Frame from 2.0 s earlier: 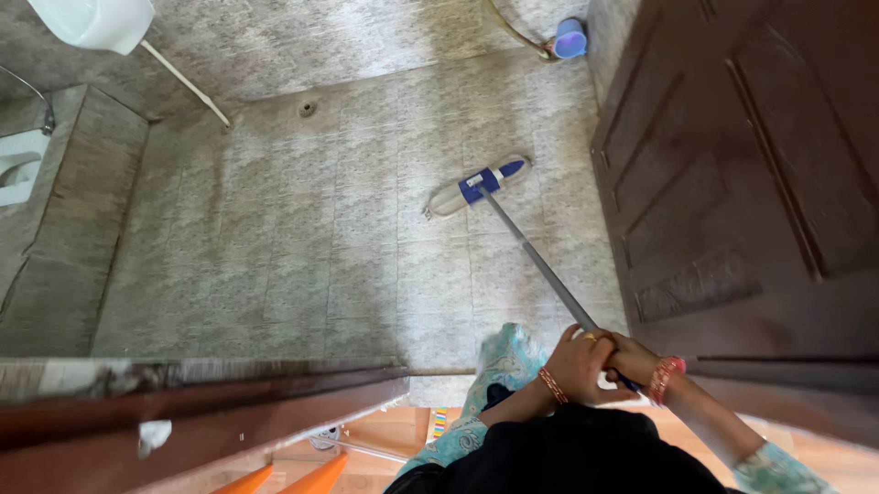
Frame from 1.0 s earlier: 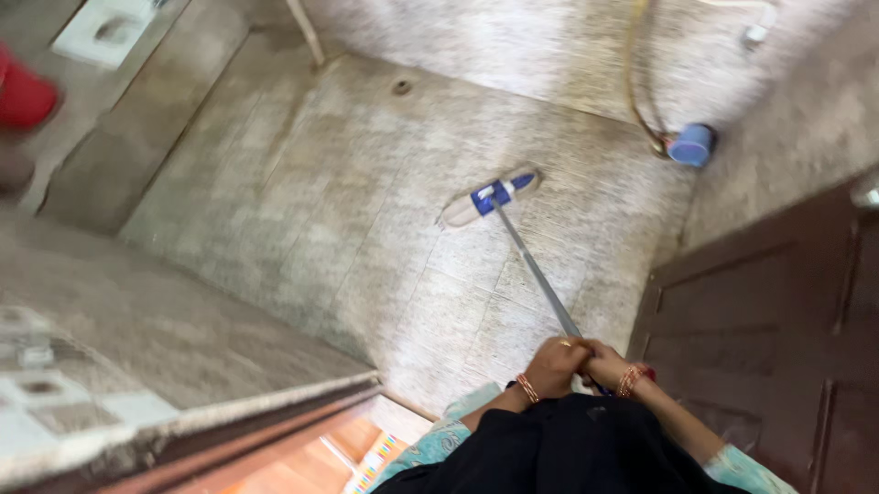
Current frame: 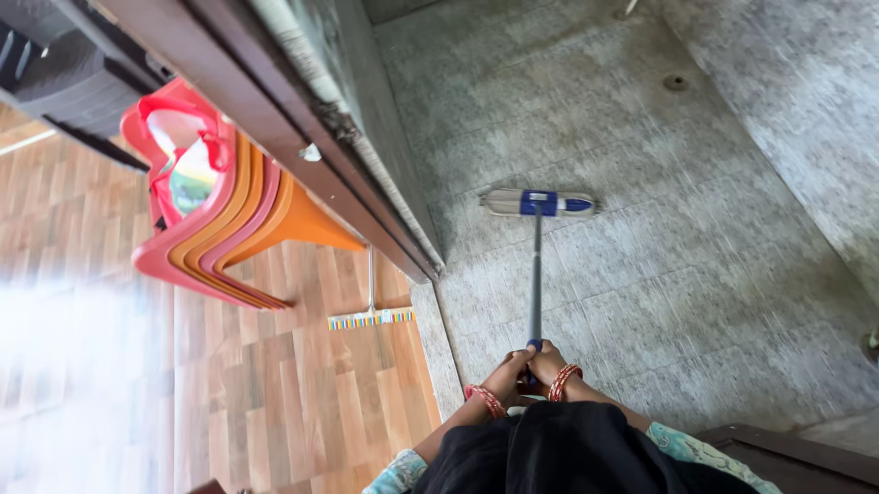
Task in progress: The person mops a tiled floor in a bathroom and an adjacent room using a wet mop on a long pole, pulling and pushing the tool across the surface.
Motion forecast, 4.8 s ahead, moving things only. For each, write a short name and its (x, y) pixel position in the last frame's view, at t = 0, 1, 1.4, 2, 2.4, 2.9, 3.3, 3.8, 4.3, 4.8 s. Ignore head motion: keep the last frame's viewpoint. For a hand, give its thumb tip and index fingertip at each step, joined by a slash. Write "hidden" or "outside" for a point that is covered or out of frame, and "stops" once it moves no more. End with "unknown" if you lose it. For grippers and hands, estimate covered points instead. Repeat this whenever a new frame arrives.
blue flat mop with grey pole: (537, 247) (512, 188) (538, 227) (541, 211) (557, 222) (600, 304) (594, 241) (584, 231) (633, 286) (622, 230)
left hand: (528, 349)/(532, 355) (521, 311)/(501, 307) (531, 373)/(512, 366) (542, 350)/(525, 340) (565, 364)/(544, 348) (560, 493)/(537, 465) (548, 395)/(530, 373) (560, 383)/(545, 362) (565, 462)/(551, 435) (574, 348)/(561, 335)
right hand: (519, 347)/(523, 352) (521, 298)/(514, 284) (526, 345)/(526, 342) (537, 324)/(523, 306) (557, 335)/(546, 322) (560, 465)/(544, 442) (554, 366)/(539, 351) (563, 355)/(545, 340) (567, 426)/(557, 412) (577, 347)/(567, 326)

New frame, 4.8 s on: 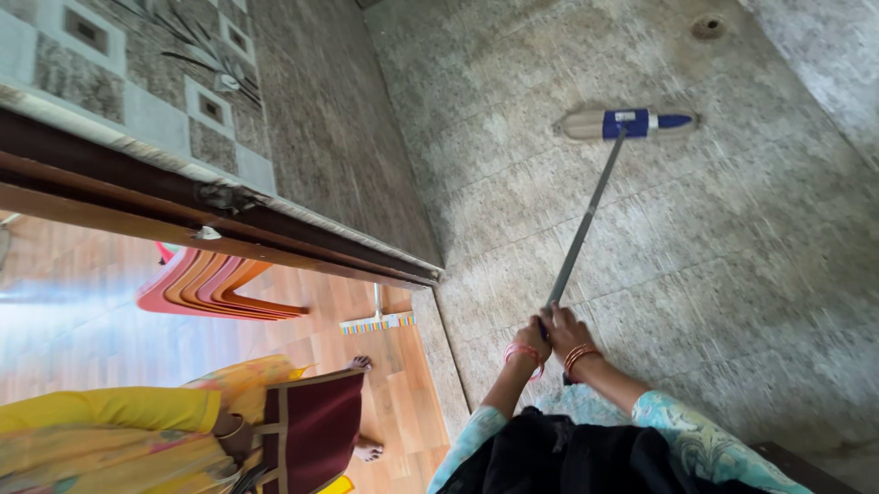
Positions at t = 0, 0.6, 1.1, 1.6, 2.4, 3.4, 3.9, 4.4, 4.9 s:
blue flat mop with grey pole: (597, 193) (608, 266) (609, 222) (582, 194) (611, 268) (603, 265) (581, 252) (580, 197) (555, 286)
left hand: (548, 333)/(536, 319) (518, 454)/(500, 430) (512, 391)/(505, 370) (542, 344)/(529, 322) (511, 448)/(503, 411) (515, 438)/(506, 404) (514, 438)/(503, 408) (577, 333)/(559, 312) (496, 463)/(483, 431)
right hand: (553, 332)/(542, 308) (533, 405)/(528, 398) (525, 352)/(515, 340) (552, 337)/(534, 307) (525, 412)/(518, 396) (512, 354)/(519, 374) (520, 354)/(523, 370) (561, 304)/(563, 319) (499, 369)/(507, 390)

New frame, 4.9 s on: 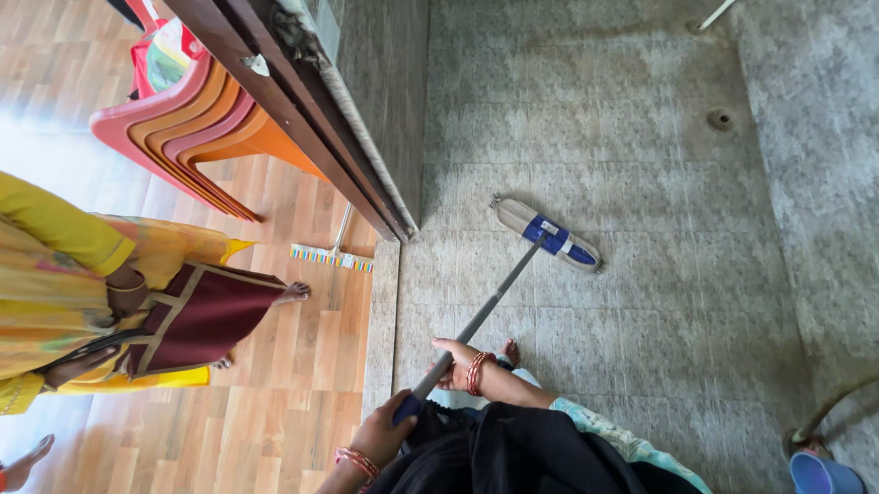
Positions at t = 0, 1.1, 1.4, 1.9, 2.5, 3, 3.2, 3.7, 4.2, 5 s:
blue flat mop with grey pole: (511, 277) (536, 221) (507, 250) (534, 166) (493, 257) (492, 211) (497, 164) (516, 208) (500, 238) (527, 188)
left hand: (416, 416)/(410, 387) (466, 344)/(459, 340) (429, 398)/(424, 386) (496, 277)/(485, 270) (418, 378)/(418, 372) (438, 365)/(432, 352) (475, 282)/(462, 272) (478, 337)/(466, 324) (438, 384)/(431, 366) (502, 317)/(489, 301)
right hand: (435, 338)/(435, 359) (471, 282)/(472, 301) (433, 325)/(441, 344) (508, 258)/(507, 264) (422, 313)/(428, 336) (443, 296)/(447, 314) (475, 250)/(476, 256) (484, 282)/(478, 299) (451, 312)/(450, 329) (504, 276)/(499, 290)

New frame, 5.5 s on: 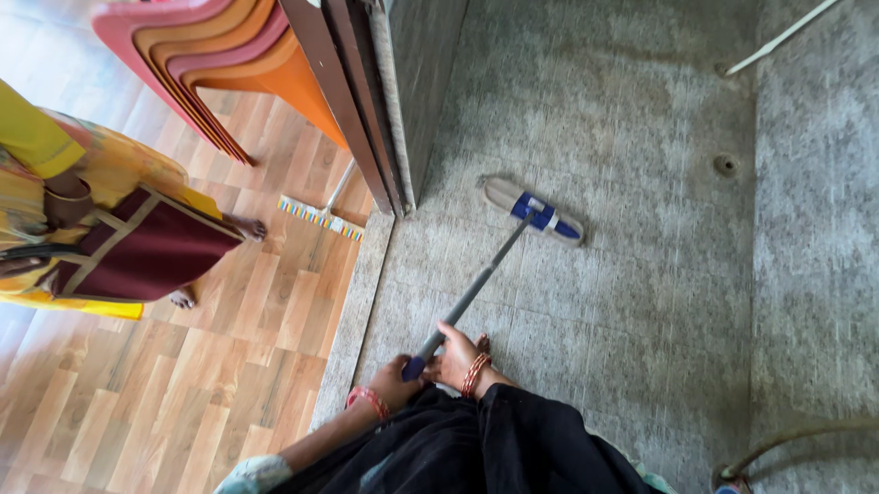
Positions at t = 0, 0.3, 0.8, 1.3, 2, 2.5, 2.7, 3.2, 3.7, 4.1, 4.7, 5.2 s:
blue flat mop with grey pole: (504, 248) (519, 206) (508, 208) (467, 256) (531, 189) (498, 250) (504, 244) (579, 235) (524, 277) (522, 280) (577, 240) (527, 318)
left hand: (420, 384)/(411, 359) (457, 322)/(441, 303) (463, 329)/(452, 310) (388, 382)/(381, 357) (480, 302)/(471, 286) (407, 374)/(400, 350) (422, 369)/(414, 346) (509, 333)/(501, 318) (422, 411)/(417, 393) (414, 405)/(409, 384) (503, 346)/(494, 329) (408, 449)/(408, 426)
right hand: (441, 320)/(428, 340) (465, 289)/(452, 297) (465, 301)/(453, 308) (393, 335)/(385, 358) (483, 300)/(472, 305) (418, 335)/(412, 349) (427, 325)/(421, 342) (511, 343)/(502, 343) (437, 357)/(426, 378) (434, 352)/(424, 374) (498, 335)/(486, 344) (432, 388)/(425, 409)

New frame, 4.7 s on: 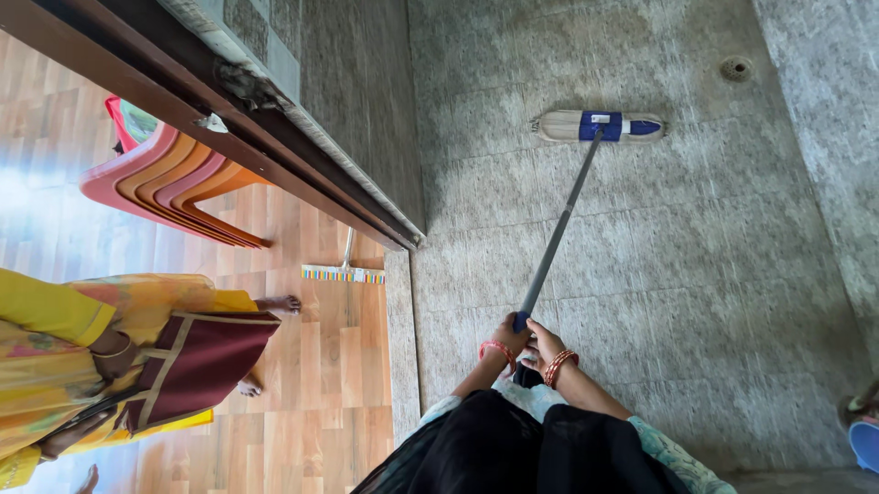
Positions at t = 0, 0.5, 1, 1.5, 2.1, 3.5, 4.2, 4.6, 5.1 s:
blue flat mop with grey pole: (575, 191) (545, 291) (581, 251) (576, 218) (545, 295) (548, 292) (607, 237) (533, 291) (520, 219)
left hand: (535, 325)/(522, 310) (466, 459)/(462, 434) (497, 398)/(490, 384) (523, 361)/(513, 346) (446, 450)/(442, 425) (453, 464)/(443, 432) (544, 372)/(533, 364) (450, 454)/(446, 436) (472, 363)/(471, 356)
right hand: (527, 316)/(521, 327) (471, 392)/(472, 414) (503, 362)/(496, 377) (515, 332)/(511, 344) (471, 365)/(470, 392) (471, 366)/(468, 401) (535, 319)/(528, 331) (445, 384)/(451, 410) (465, 305)/(470, 321)

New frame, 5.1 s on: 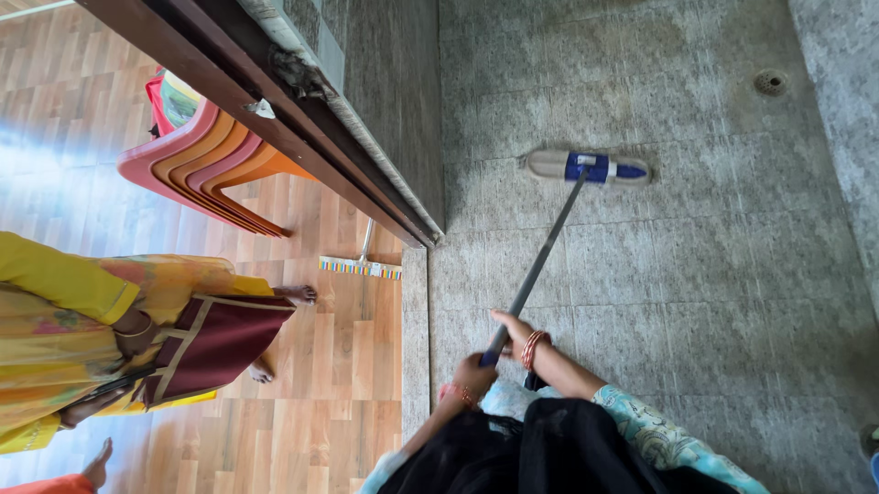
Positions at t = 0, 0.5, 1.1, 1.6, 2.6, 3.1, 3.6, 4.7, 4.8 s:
blue flat mop with grey pole: (556, 228) (580, 234) (541, 251) (562, 186) (564, 254) (512, 220) (519, 231) (523, 263) (531, 254)
left hand: (494, 369)/(493, 362) (532, 383)/(526, 368) (481, 411)/(482, 398) (533, 322)/(526, 310) (513, 395)/(502, 380) (478, 363)/(472, 336) (468, 389)/(463, 358) (468, 414)/(460, 379) (475, 398)/(470, 367)
right hand: (492, 310)/(495, 327) (524, 325)/(525, 342) (477, 350)/(478, 369) (524, 304)/(520, 311) (506, 348)/(504, 366) (471, 315)/(472, 331) (465, 328)/(466, 342) (461, 355)/(472, 367) (472, 339)/(477, 359)

